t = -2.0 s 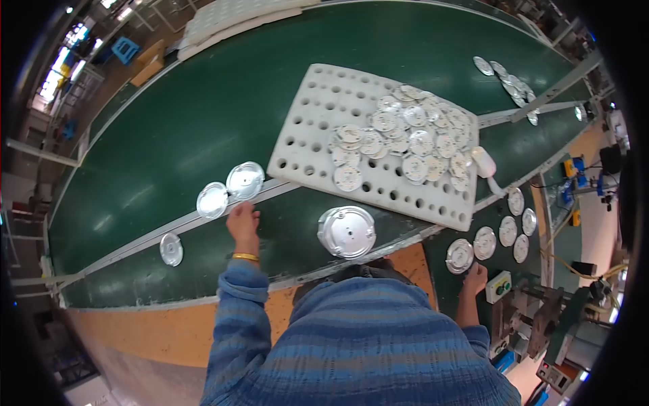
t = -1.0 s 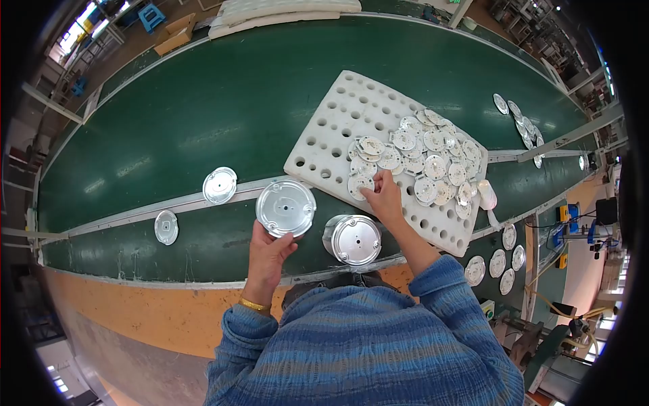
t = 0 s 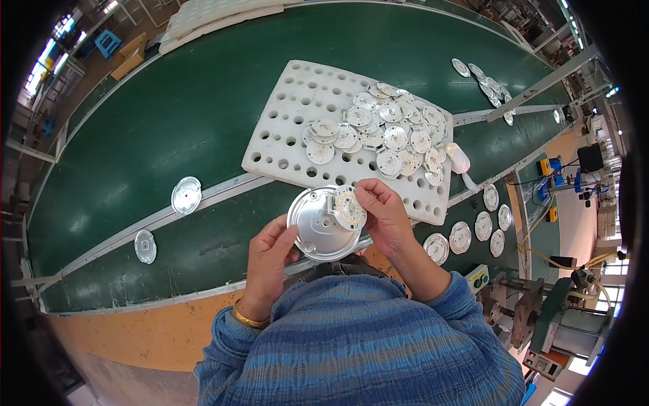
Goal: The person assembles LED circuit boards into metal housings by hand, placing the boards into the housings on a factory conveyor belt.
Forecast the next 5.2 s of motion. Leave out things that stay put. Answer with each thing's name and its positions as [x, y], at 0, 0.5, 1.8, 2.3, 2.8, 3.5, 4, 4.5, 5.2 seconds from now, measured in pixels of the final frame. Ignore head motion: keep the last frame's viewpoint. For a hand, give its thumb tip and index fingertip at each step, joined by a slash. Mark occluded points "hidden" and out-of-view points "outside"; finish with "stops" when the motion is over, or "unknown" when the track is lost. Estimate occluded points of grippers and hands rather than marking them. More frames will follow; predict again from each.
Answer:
round silver metal housing: [323, 222] [334, 225] [336, 234] [334, 230] [337, 229] [334, 227] [335, 225] stops
round white LED board: [348, 208] [341, 229] [337, 237] [335, 232] [337, 230] [334, 229] stops
left hand: [292, 229]/[299, 219] [318, 243]/[314, 225] [317, 248]/[317, 233] [311, 244]/[313, 228] [313, 242]/[315, 226] [310, 239]/[315, 224] [309, 238]/[313, 222] [310, 235]/[313, 220] [310, 233]/[313, 219]
right hand: [360, 192]/[357, 188] [355, 216]/[355, 209] [349, 224]/[355, 217] [358, 223]/[369, 207] [353, 225]/[358, 210] stops

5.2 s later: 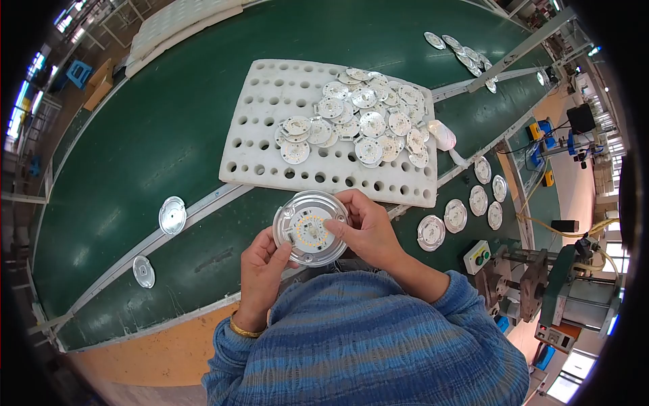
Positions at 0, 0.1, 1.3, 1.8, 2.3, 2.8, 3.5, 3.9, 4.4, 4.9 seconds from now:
round silver metal housing: [311, 228] [312, 229] [442, 225] [468, 205] [486, 193] [488, 148] [479, 145] stops
round white LED board: [311, 230] [312, 231] [442, 225] [468, 205] [486, 193] [488, 148] [479, 145] stops
round silver metal housing: [172, 215] [172, 215] [172, 215] [172, 215] [172, 215] [172, 215] [172, 215] [172, 215] [175, 222] [200, 252]
left hand: [288, 243]/[290, 227] [289, 243]/[290, 227] [342, 224]/[344, 212] [357, 218]/[355, 210] [370, 212]/[365, 204] [390, 204]/[383, 199] [233, 230]/[235, 225] [169, 237]/[175, 238] [173, 235]/[174, 238] [201, 270]/[198, 265]

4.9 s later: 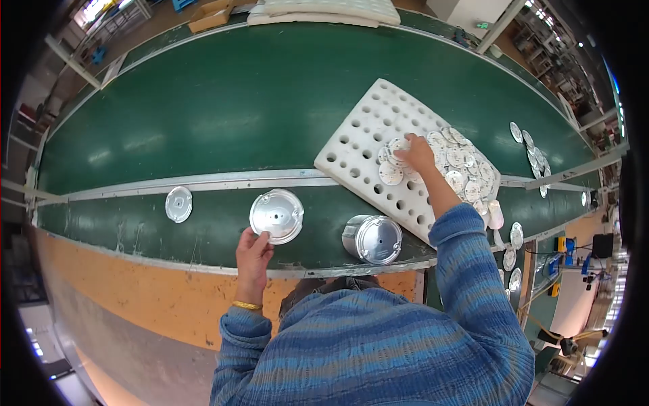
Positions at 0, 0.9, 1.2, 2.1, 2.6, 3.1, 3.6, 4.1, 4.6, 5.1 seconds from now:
round silver metal housing: [277, 216] [398, 231] [417, 243] [426, 245] [428, 247] [429, 251] [428, 247] stops
round white LED board: [400, 147] [412, 246] [429, 250] [437, 253] [441, 256] [438, 258] [455, 256] [447, 249] [431, 248] [430, 247]
left hand: [266, 233]/[263, 227] [381, 256]/[375, 224] [388, 232]/[390, 230] [400, 235]/[401, 226] [404, 235]/[404, 231] [405, 238]/[407, 236] [400, 239]/[402, 235] [405, 237]/[408, 232] stops
right hand: [396, 154]/[407, 139] [429, 239]/[420, 241] [445, 244]/[436, 249] [453, 248]/[446, 252] [456, 251]/[449, 254] [454, 254]/[446, 253] [470, 256]/[464, 255] [464, 249]/[461, 249] [450, 245]/[446, 245] [449, 244]/[446, 245]

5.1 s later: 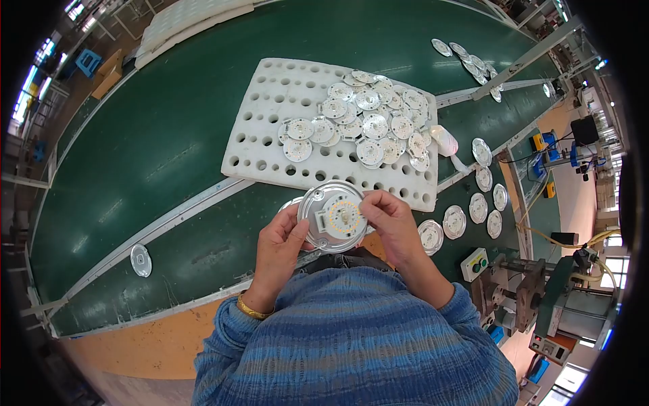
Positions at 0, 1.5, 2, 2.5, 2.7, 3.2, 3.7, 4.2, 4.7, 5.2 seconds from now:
round silver metal housing: [333, 216] [337, 229] [338, 230] [337, 229] stops
round white LED board: [344, 217] [338, 230] [339, 230] [338, 229] stops
left hand: [307, 221]/[310, 206] [315, 233]/[317, 227] [316, 233]/[318, 228] [315, 230]/[317, 228] [316, 231]/[317, 227] [315, 230]/[317, 226] [314, 230]/[315, 227] [312, 228]/[315, 225] stops
right hand: [365, 206]/[363, 208] [354, 223]/[360, 221] [354, 223]/[363, 208] [351, 222]/[359, 207] [351, 222]/[358, 207] [349, 222]/[358, 209] [350, 223]/[357, 212] [350, 221]/[355, 210] [351, 224]/[354, 210] [349, 226]/[353, 210]

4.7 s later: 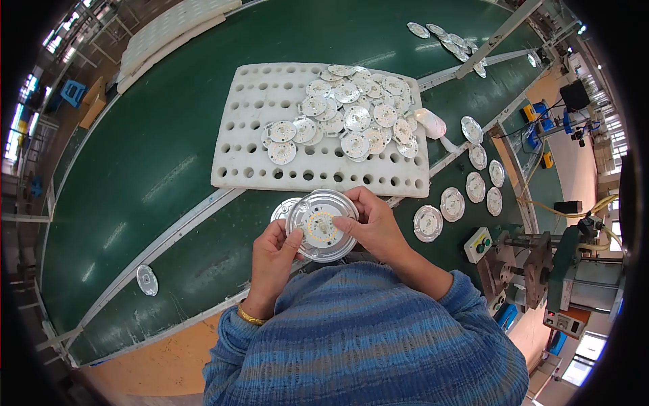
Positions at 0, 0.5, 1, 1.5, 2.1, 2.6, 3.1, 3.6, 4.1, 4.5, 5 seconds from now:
round silver metal housing: [322, 225] [321, 225] [320, 224] [322, 224] [321, 225] [320, 222] [320, 222] [322, 226] [350, 224] [466, 195] [463, 138]
round white LED board: [322, 226] [321, 226] [320, 225] [322, 226] [321, 226] [320, 224] [320, 224] [322, 227] [351, 225] [466, 195] [463, 138]
left hand: [299, 229]/[303, 226] [298, 227]/[302, 226] [297, 225]/[302, 225] [297, 226]/[302, 226] [296, 226]/[300, 226] [297, 224]/[301, 226] [297, 224]/[300, 225] [298, 227]/[301, 228] [311, 225]/[316, 224] [174, 238]/[170, 234] [178, 306]/[170, 304]
right hand: [337, 221]/[340, 206] [336, 223]/[339, 206] [335, 223]/[339, 205] [335, 224]/[339, 205] [332, 223]/[337, 203] [334, 223]/[338, 204] [334, 222]/[337, 204] [336, 225]/[340, 207] [376, 212]/[371, 209] [469, 206]/[468, 206] [472, 148]/[470, 148]

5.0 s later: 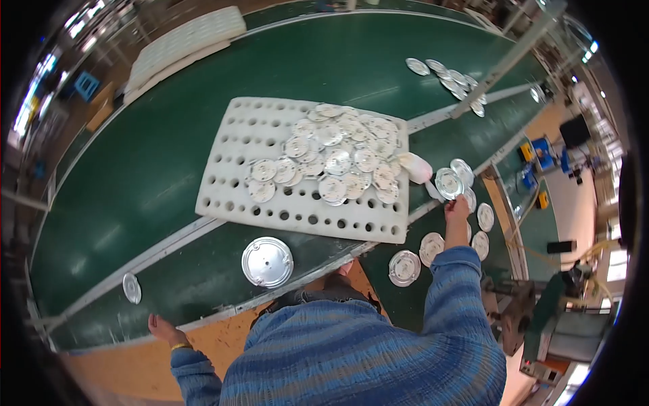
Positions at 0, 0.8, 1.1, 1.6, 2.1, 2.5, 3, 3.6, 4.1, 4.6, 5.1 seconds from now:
round silver metal housing: [448, 184] [434, 182] stops
round white LED board: [448, 184] [434, 182] stops
round silver metal housing: [132, 288] [132, 288] [135, 287] [140, 292] [159, 265] [239, 254] [263, 270] stops
round white LED board: [333, 189] [333, 189] [333, 189] [333, 189] [330, 190] [297, 235] [282, 256] [279, 259] [270, 264] stops
left hand: [157, 317]/[150, 314] [136, 304]/[138, 305] [142, 297]/[137, 298] [132, 301]/[134, 303] [156, 286]/[155, 275] [223, 271]/[225, 252] [240, 272]/[249, 261] [238, 269]/[247, 257] [245, 272]/[249, 260] [247, 270]/[252, 264] [246, 270]/[251, 266]
right hand: [460, 192]/[457, 192] [467, 208]/[462, 211] [461, 226]/[457, 225] [344, 199]/[354, 193] [328, 195]/[336, 178] [302, 230]/[303, 220] [291, 241]/[293, 248] [289, 244]/[292, 252] [276, 254]/[282, 258] [275, 255]/[285, 256] [281, 257]/[296, 247]

